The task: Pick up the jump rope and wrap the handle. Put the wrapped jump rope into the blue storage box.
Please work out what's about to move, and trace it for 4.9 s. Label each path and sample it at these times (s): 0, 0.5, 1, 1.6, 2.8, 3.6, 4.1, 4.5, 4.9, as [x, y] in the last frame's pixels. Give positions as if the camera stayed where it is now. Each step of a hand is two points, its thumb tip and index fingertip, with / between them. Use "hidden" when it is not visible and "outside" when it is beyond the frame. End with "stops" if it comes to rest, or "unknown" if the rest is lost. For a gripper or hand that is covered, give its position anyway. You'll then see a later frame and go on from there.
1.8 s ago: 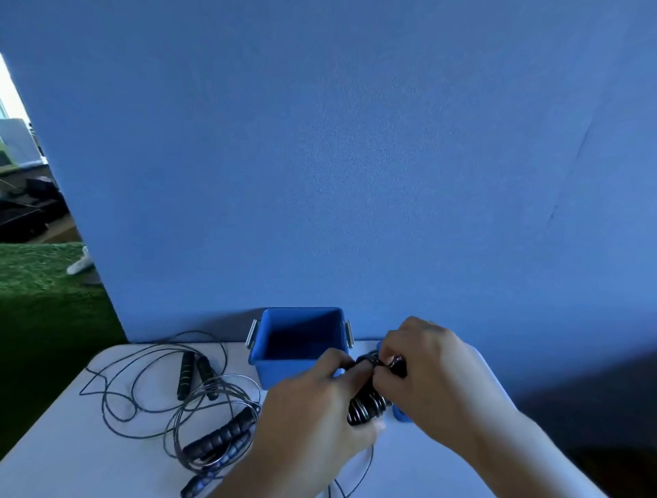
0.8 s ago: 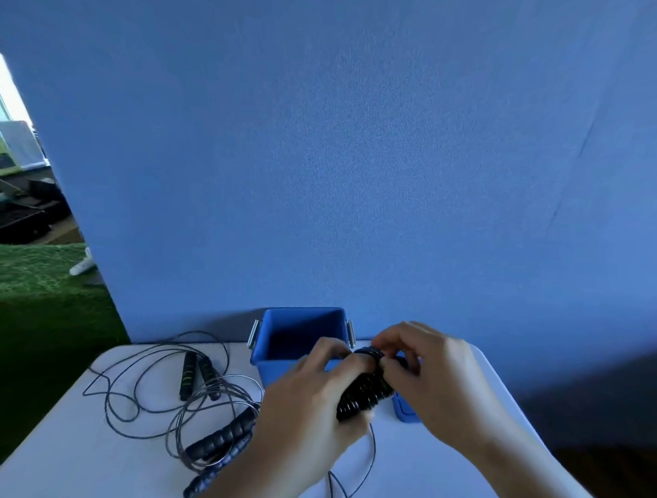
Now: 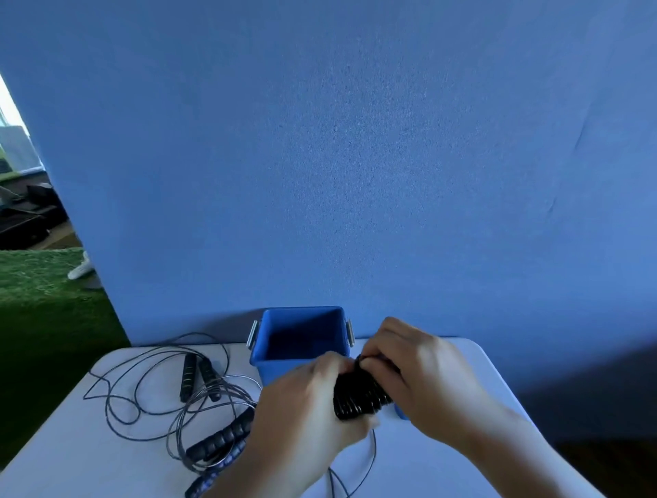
black jump rope: [361, 390] [341, 390] [356, 393] [390, 361] [303, 341] [292, 322] [283, 338] [280, 352] [277, 350]
left hand: [380, 417]/[359, 364] [364, 417]/[340, 384] [383, 414]/[363, 344] [414, 395]/[383, 337] [250, 348]/[251, 353] [255, 355]/[249, 368] [256, 360]/[249, 373] [258, 366]/[252, 377] [259, 365]/[254, 375]
right hand: [369, 356]/[367, 367] [354, 359]/[356, 373] [368, 357]/[350, 352] [406, 377]/[399, 378] [313, 337]/[307, 333] [298, 318]/[294, 321] [284, 335]/[285, 340] [281, 354]/[286, 356] [282, 351]/[282, 351]

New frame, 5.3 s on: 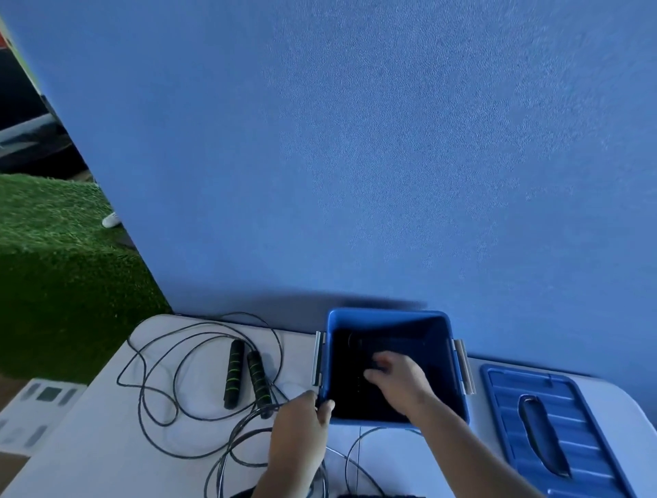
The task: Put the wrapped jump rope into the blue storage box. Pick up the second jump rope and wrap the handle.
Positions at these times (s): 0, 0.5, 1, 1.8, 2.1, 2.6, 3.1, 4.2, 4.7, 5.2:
left hand: [328, 395]/[320, 409] [333, 376]/[322, 382] [341, 392]/[326, 405] outside outside outside outside outside/[279, 487] unknown
right hand: [366, 378]/[374, 360] [432, 419]/[439, 406] [436, 423]/[442, 411] outside/[367, 481] outside outside outside outside outside outside

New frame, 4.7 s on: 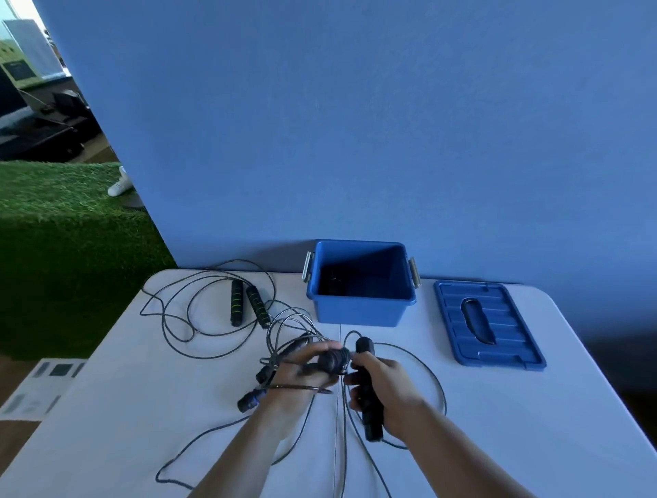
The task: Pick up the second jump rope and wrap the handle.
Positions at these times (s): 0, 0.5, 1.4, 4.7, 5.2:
black jump rope with ribbed foam handles: [361, 380] [399, 390] [498, 308] [529, 124] [479, 192]
right hand: [349, 358]/[351, 371] [381, 368]/[385, 379] [501, 334]/[513, 303] [495, 122]/[505, 90] [449, 190]/[462, 167]

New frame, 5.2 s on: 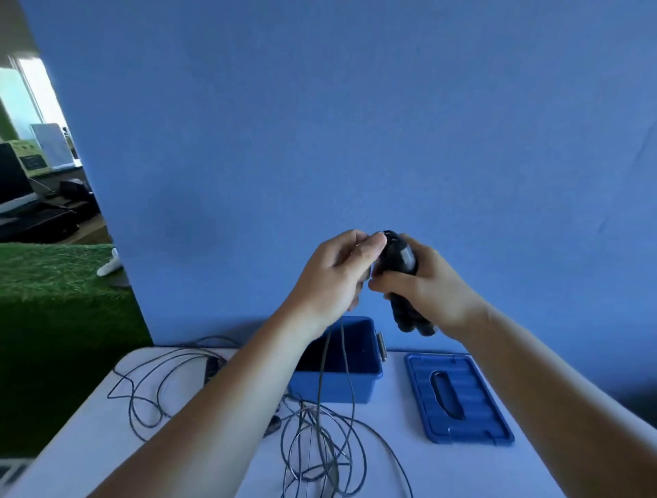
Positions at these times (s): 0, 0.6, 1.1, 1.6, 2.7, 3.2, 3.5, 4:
black jump rope with ribbed foam handles: [402, 281] [441, 274] [473, 268] [471, 267] [426, 317] [438, 298] [433, 287] [416, 296]
left hand: [375, 237]/[367, 265] [371, 275]/[376, 302] [378, 298]/[385, 330] [379, 308]/[385, 343] [383, 272]/[368, 302] [394, 295]/[391, 323] [409, 312]/[396, 336] [395, 331]/[390, 353]
right hand: [374, 282]/[381, 266] [427, 259]/[416, 239] [472, 246]/[471, 224] [480, 230]/[479, 226] [433, 277]/[428, 281] [447, 269]/[436, 275] [448, 257]/[437, 266] [442, 254]/[425, 264]

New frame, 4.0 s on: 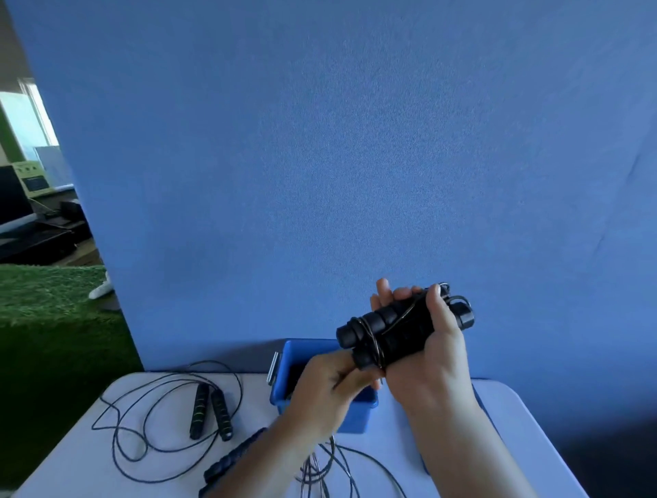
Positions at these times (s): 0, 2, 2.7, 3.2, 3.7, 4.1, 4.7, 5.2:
black jump rope with ribbed foam handles: [403, 328] [407, 327] [396, 319] [374, 311] [356, 346] [339, 373] [329, 336] [342, 323]
jump rope with blue-black handles: [232, 459] hidden hidden hidden [289, 468] [306, 482] stops
left hand: [382, 365]/[378, 388] [390, 326]/[358, 312] [381, 319]/[376, 316] [358, 310]/[355, 313] [336, 335]/[330, 342] [328, 358]/[308, 368] [316, 315]/[321, 334] [319, 323]/[333, 319]

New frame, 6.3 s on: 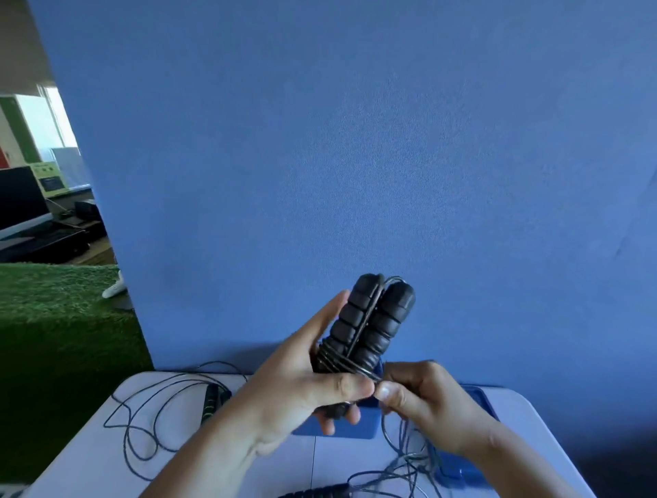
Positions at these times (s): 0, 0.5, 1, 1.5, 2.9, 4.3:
black jump rope with ribbed foam handles: [359, 341] [356, 411] [334, 401] [331, 359] [308, 196] [305, 211]
jump rope with blue-black handles: [318, 493] [316, 493] [309, 494] [325, 470] [322, 476] [319, 450]
left hand: [375, 388]/[363, 301] [356, 450]/[334, 390] [331, 427]/[309, 398] [330, 382]/[331, 366] [320, 190]/[323, 200] [313, 200]/[324, 215]
right hand: [375, 383]/[390, 407] [360, 370]/[375, 368] [340, 386]/[357, 393] [358, 396]/[352, 409] [352, 407]/[347, 411] [348, 453]/[355, 439]

